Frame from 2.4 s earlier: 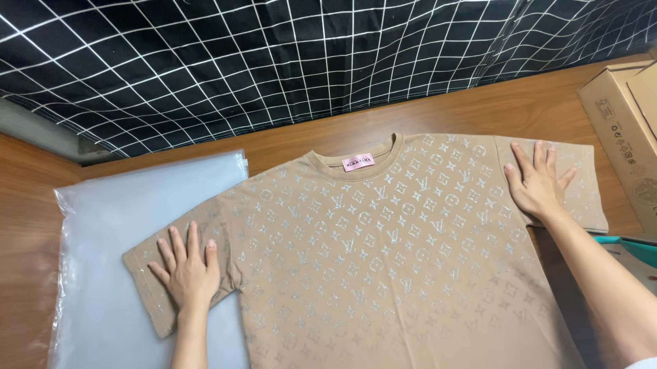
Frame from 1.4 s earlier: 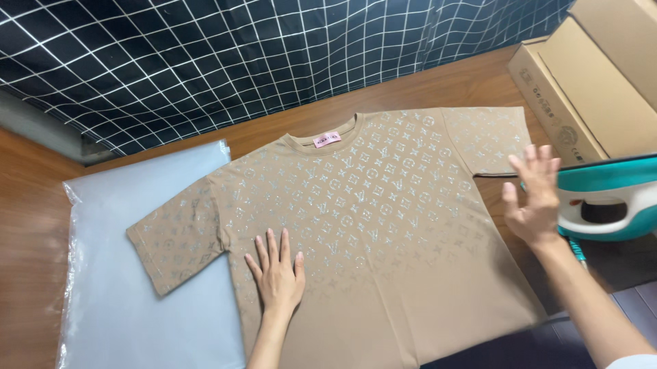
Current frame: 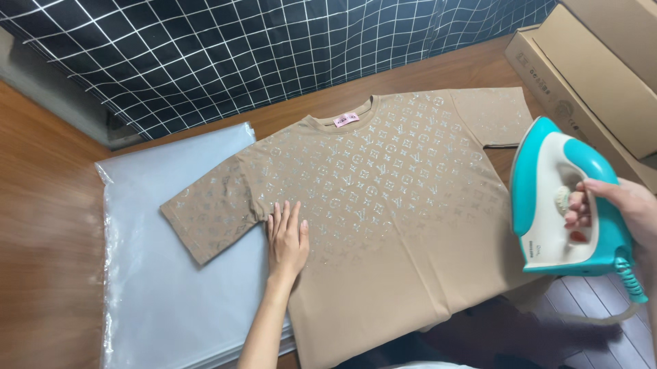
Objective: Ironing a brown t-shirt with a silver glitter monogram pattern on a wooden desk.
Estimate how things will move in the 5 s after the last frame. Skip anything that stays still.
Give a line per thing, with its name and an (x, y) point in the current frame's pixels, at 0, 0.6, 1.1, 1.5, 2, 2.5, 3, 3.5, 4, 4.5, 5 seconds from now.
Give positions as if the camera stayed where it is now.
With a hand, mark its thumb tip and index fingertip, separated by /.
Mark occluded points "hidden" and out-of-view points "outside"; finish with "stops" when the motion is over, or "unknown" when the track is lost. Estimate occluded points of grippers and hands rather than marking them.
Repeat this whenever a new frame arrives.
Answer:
teal and white clothes iron: (568, 202) (358, 261) (309, 238) (295, 193) (304, 225) (300, 212) (308, 191) (321, 189) (303, 195) (335, 181) (299, 195)
left hand: (303, 223)/(297, 203) (239, 199)/(239, 181) (236, 193)/(232, 175) stops
right hand: (584, 182)/(576, 191) (329, 240)/(335, 245) (268, 218)/(276, 222) (255, 174)/(264, 180) (263, 205)/(271, 210) (261, 190)/(271, 199) (269, 166)/(279, 175) (287, 153)/(293, 161) (266, 174)/(275, 179) (300, 146)/(305, 155) (260, 174)/(269, 178)

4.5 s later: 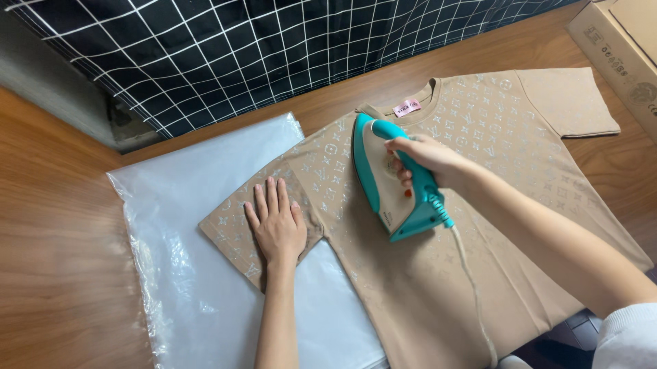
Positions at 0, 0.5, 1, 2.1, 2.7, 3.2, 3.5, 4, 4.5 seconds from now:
teal and white clothes iron: (395, 179) (358, 198) (385, 180) (367, 221) (436, 240) (444, 235) (381, 200) (406, 168) (418, 236)
right hand: (385, 148)/(386, 157) (347, 186)/(354, 190) (375, 159)/(378, 169) (352, 204)/(358, 211) (426, 223)/(429, 230) (434, 216)/(439, 224) (367, 190)/(382, 198) (392, 145)/(395, 153) (399, 214)/(406, 222)

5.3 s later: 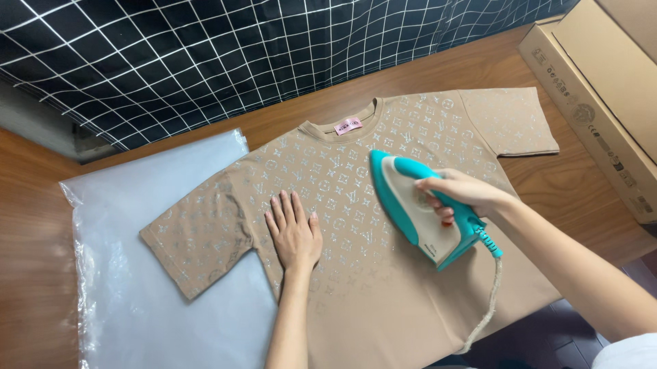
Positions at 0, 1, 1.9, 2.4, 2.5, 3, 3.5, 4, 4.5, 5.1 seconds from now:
teal and white clothes iron: (424, 207) (430, 153) (462, 153) (466, 155) (474, 172) (468, 151) (480, 171) (483, 195) (391, 243) (317, 272)
left hand: (313, 216)/(294, 196) (315, 215)/(295, 195) (316, 215)/(295, 196) (316, 216)/(296, 196) (316, 216)/(296, 197) (316, 216)/(296, 196) (315, 216)/(295, 196) (313, 215)/(294, 196) (250, 223)/(247, 208) (241, 235)/(243, 219)
right hand: (416, 186)/(418, 194) (421, 126)/(423, 135) (455, 127)/(455, 136) (458, 125)/(460, 135) (467, 148)/(470, 158) (465, 117)/(465, 128) (473, 141)/(475, 153) (479, 165)/(480, 174) (376, 220)/(379, 225) (310, 271)/(321, 271)

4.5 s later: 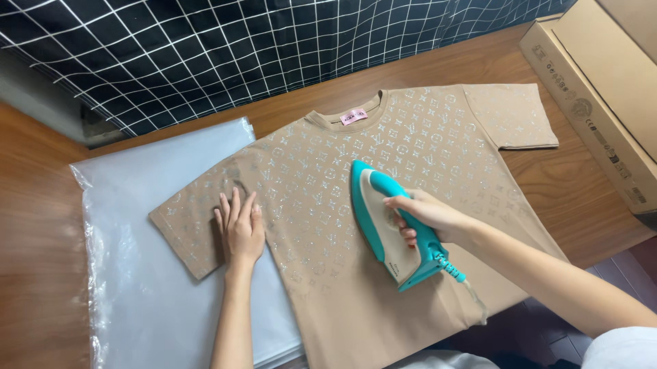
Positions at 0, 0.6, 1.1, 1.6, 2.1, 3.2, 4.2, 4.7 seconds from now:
teal and white clothes iron: (396, 225) (325, 251) (300, 227) (292, 199) (304, 186) (322, 250) (524, 188) (575, 136)
left hand: (257, 207)/(254, 192) (248, 219)/(251, 204) (249, 224)/(240, 203) (248, 225)/(237, 204) (247, 224)/(237, 203) (259, 216)/(245, 199) (325, 199)/(296, 188) (477, 157)/(464, 135)
right hand: (382, 203)/(385, 209) (318, 250)/(328, 250) (286, 218)/(298, 221) (271, 174)/(279, 180) (290, 151)/(298, 161) (307, 238)/(314, 243) (519, 158)/(526, 171) (569, 119)/(585, 128)

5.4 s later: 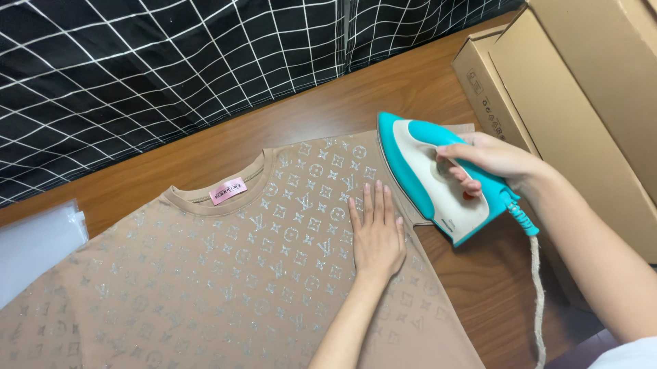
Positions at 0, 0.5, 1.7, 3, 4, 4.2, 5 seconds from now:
teal and white clothes iron: (446, 177) (481, 234) (483, 238) (458, 206) (474, 230) (445, 194) (492, 282)
left hand: (400, 218)/(387, 187) (400, 220)/(388, 187) (401, 221)/(388, 188) (399, 219)/(385, 187) (399, 220)/(386, 187) (399, 220)/(387, 189) (369, 220)/(364, 193)
right hand: (435, 154)/(443, 162) (470, 210)/(484, 220) (476, 207)/(496, 233) (453, 187)/(466, 195) (466, 210)/(479, 218) (439, 171)/(446, 182) (483, 244)/(488, 259)

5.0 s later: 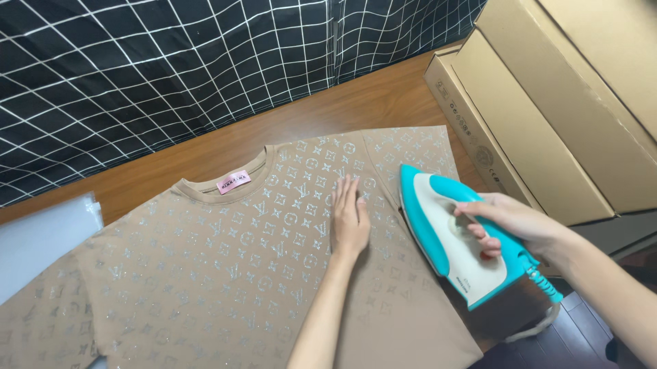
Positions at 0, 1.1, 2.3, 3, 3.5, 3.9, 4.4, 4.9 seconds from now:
teal and white clothes iron: (464, 236) (391, 256) (373, 293) (398, 315) (386, 276) (434, 346) (406, 307) (328, 293)
left hand: (360, 198)/(355, 177) (274, 262)/(261, 237) (254, 276)/(244, 251) (256, 279)/(246, 254) (287, 273)/(287, 246) (289, 271)/(287, 243) (250, 280)/(245, 252) (218, 290)/(218, 263)
right hand: (455, 204)/(460, 217) (372, 236)/(379, 242) (377, 295)/(382, 293) (399, 315)/(403, 293) (400, 277)/(397, 260) (459, 366)/(445, 351) (391, 299)/(410, 302) (339, 294)/(336, 278)

